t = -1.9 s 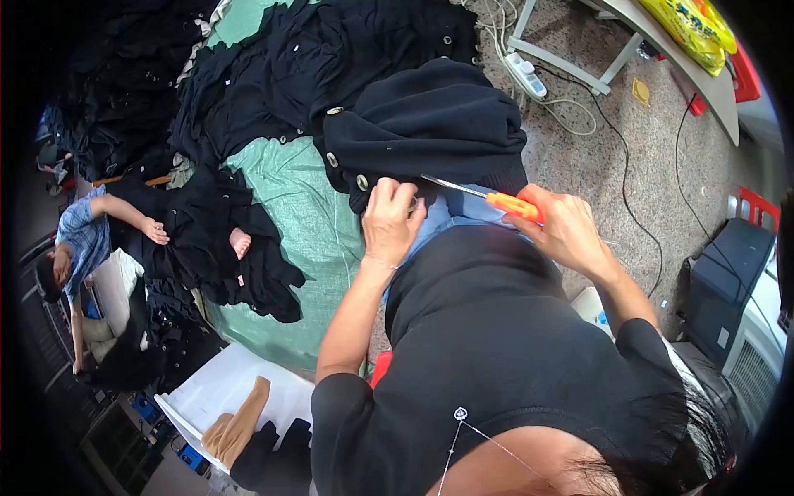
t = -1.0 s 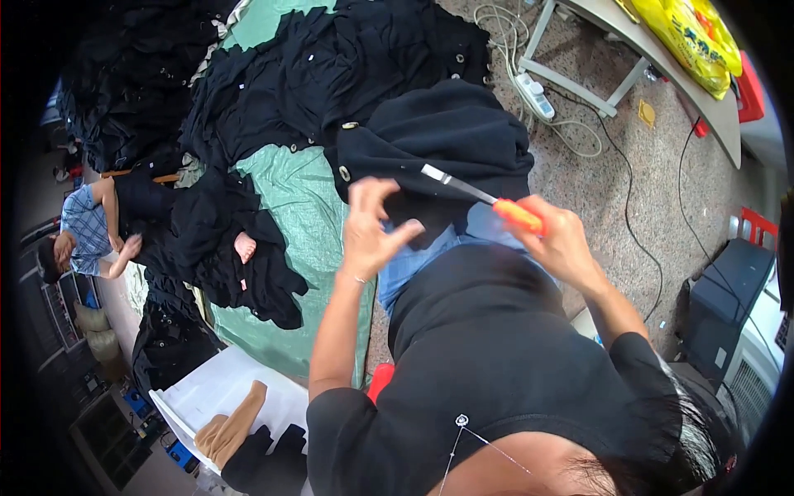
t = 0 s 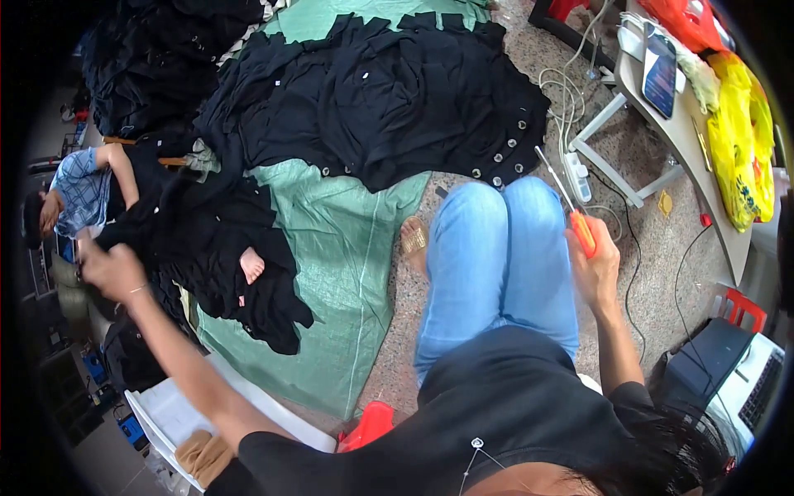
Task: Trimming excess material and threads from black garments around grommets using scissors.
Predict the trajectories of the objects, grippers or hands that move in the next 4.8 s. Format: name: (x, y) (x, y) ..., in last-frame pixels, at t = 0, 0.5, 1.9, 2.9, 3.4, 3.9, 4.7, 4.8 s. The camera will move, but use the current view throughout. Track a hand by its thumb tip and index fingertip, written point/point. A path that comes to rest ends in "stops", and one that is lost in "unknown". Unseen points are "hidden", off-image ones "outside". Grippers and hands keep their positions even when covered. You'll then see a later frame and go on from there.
orange-handled scissors: (574, 215) (588, 219) (445, 112) (605, 282) (471, 284) (471, 229) (468, 293) (471, 292)
black cardigan with metal buttons: (416, 105) (419, 96) (395, 193) (495, 248) (472, 271) (459, 281) (490, 262) (491, 263)
left hand: (107, 245)/(88, 225) (376, 166)/(375, 162) (225, 229)/(289, 209) (412, 228)/(425, 239) (349, 230)/(359, 220) (346, 230)/(361, 223) (373, 256)/(383, 250) (377, 256)/(388, 251)
right hand: (567, 234)/(577, 222) (576, 237)/(586, 209) (451, 151)/(463, 90) (594, 314)/(608, 274) (489, 304)/(505, 287) (473, 263)/(475, 266) (489, 317)/(511, 301) (492, 317)/(514, 301)

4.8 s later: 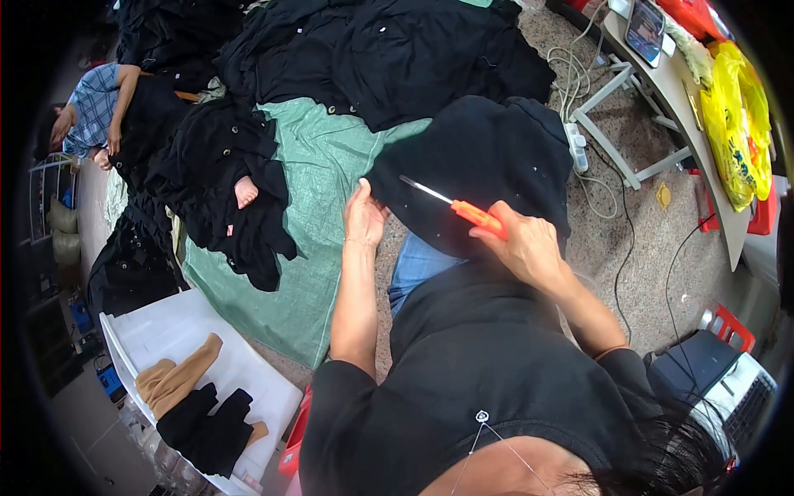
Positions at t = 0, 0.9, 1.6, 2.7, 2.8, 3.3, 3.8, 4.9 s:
orange-handled scissors: (457, 206) (503, 254) (496, 227) (588, 174) (578, 181) (567, 191) (512, 229) (525, 237)
black cardigan with metal buttons: (478, 167) (491, 174) (488, 163) (444, 143) (471, 152) (491, 156) (475, 162) (486, 164)
left hand: (369, 177)/(381, 175) (418, 220)/(422, 216) (397, 184)/(405, 188) (198, 155)/(197, 154) (279, 143)/(284, 145) (435, 201)/(448, 195) (404, 221)/(401, 215) (444, 232)/(441, 218)
right hand: (475, 233)/(500, 223) (521, 282)/(547, 268) (510, 257)/(534, 244) (583, 203)/(594, 201) (571, 206)/(584, 202) (563, 219)/(575, 208) (521, 260)/(540, 242) (536, 265)/(557, 257)

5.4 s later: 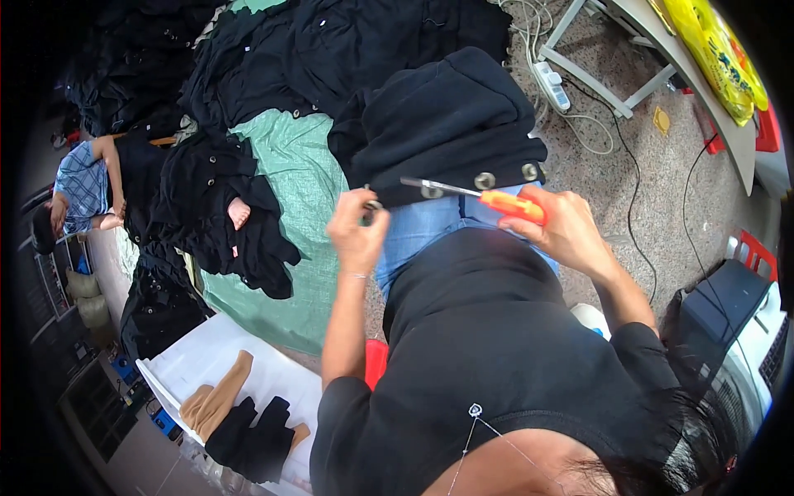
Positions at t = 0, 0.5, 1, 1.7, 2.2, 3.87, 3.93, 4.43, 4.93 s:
orange-handled scissors: (485, 196) (502, 193) (485, 208) (525, 207) (563, 198) (624, 183) (619, 179) (583, 151) (561, 99)
black cardigan with metal buttons: (440, 126) (446, 120) (450, 121) (461, 119) (474, 116) (466, 119) (466, 119) (431, 130) (98, 218)
left hand: (378, 211)/(373, 199) (428, 194)/(422, 182) (417, 205)/(406, 191) (444, 192)/(444, 177) (497, 191)/(497, 170) (515, 209)/(522, 194) (459, 182)/(462, 169) (363, 157)/(357, 138) (60, 246)/(51, 253)
right hand: (499, 225)/(523, 210) (517, 221)/(541, 210) (506, 230)/(530, 219) (540, 232)/(561, 231) (570, 225)/(583, 222) (616, 204)/(620, 191) (612, 200)/(618, 186) (583, 177)/(587, 168) (556, 127)/(565, 114)

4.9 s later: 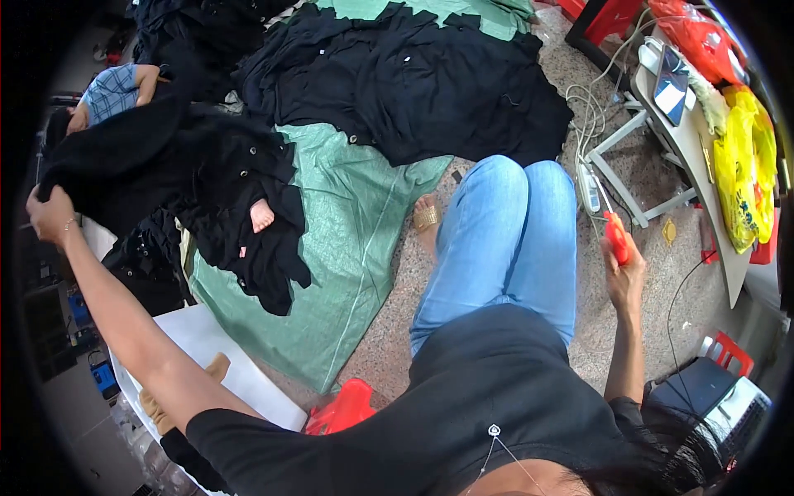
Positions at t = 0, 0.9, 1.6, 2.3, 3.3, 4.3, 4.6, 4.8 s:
orange-handled scissors: (612, 217) (538, 156) (542, 109) (623, 276) (450, 242) (472, 271) (488, 252) (515, 228)
black cardigan with metal buttons: (447, 89) (456, 104) (446, 144) (498, 228) (484, 224) (495, 226) (498, 223) (471, 202)
left hand: (73, 163)/(61, 164) (399, 166)/(395, 159) (379, 103)/(372, 106) (401, 256)/(415, 277) (395, 218)/(387, 195) (394, 247)/(404, 240) (370, 216)/(379, 213) (337, 175)/(346, 170)
right hand: (602, 241)/(610, 230) (533, 177)/(551, 155) (558, 125)/(560, 105) (602, 314)/(620, 284) (471, 269)/(496, 259) (490, 292)/(514, 277) (501, 280)/(525, 267) (521, 263)/(542, 250)

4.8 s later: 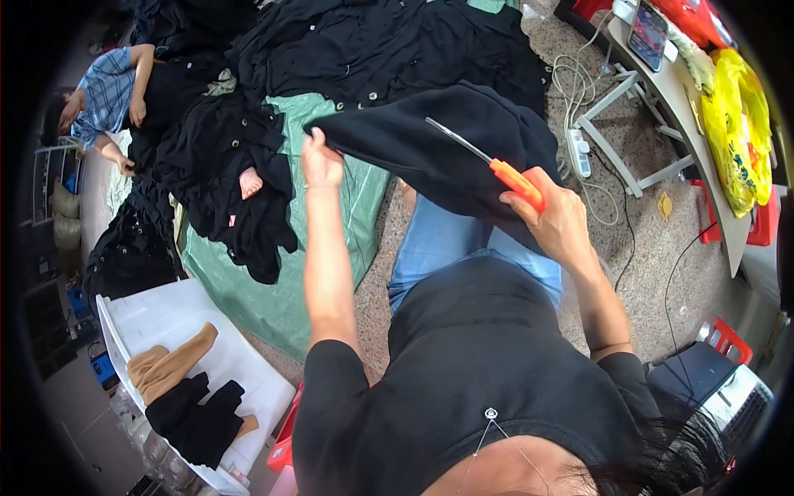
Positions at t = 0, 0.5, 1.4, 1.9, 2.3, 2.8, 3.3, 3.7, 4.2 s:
orange-handled scissors: (495, 165) (511, 181) (480, 232) (602, 165) (621, 161) (535, 195) (472, 213) (515, 203) (528, 221)
black cardigan with metal buttons: (453, 149) (468, 170) (474, 166) (492, 166) (382, 141) (483, 146) (489, 151) (488, 150) (495, 146)
left hand: (320, 128)/(330, 124) (391, 196)/(378, 152) (383, 199)/(388, 170) (296, 179)/(291, 181) (143, 165)/(134, 169) (420, 196)/(415, 181) (412, 205)/(395, 189) (412, 207)/(400, 186) (453, 207)/(444, 197)
right hand: (502, 200)/(525, 190) (516, 216)/(535, 205) (501, 250)/(528, 239) (595, 195)/(597, 186) (608, 187)/(614, 176) (544, 227)/(561, 219) (495, 239)/(523, 226) (527, 233)/(548, 224) (542, 247)/(561, 243)

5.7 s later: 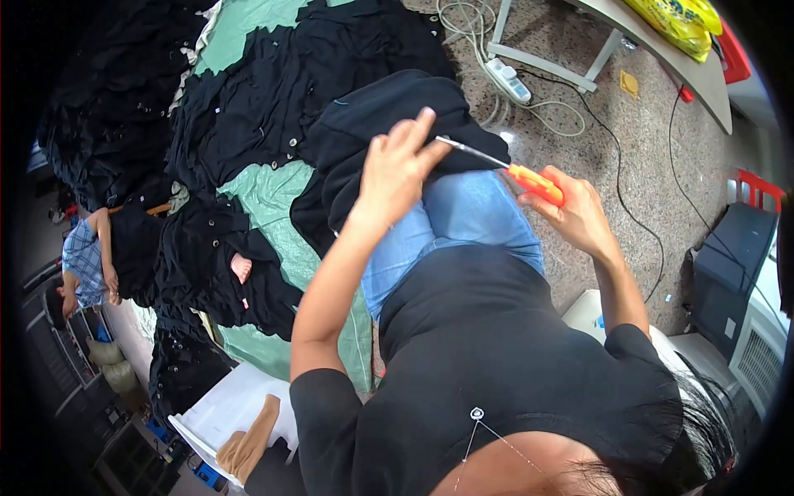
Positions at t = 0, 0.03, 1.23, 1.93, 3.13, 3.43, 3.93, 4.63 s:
orange-handled scissors: (512, 170) (515, 166) (574, 144) (504, 170) (514, 165) (541, 150) (534, 155) (559, 132)
black cardigan with metal buttons: (385, 130) (382, 128) (392, 123) (390, 129) (393, 128) (389, 117) (387, 120) (400, 120)
left hand: (422, 173)/(445, 149) (420, 160)/(440, 136) (456, 154)/(460, 142) (413, 186)/(408, 166) (453, 169)/(444, 160) (465, 142)/(458, 139) (470, 150)/(465, 138) (445, 182)/(444, 125)
right hand: (522, 202)/(540, 192) (526, 198)/(545, 189) (569, 174)/(580, 172) (521, 197)/(545, 189) (529, 187)/(551, 188) (549, 177)/(570, 181) (551, 183)/(580, 185) (563, 163)/(581, 166)

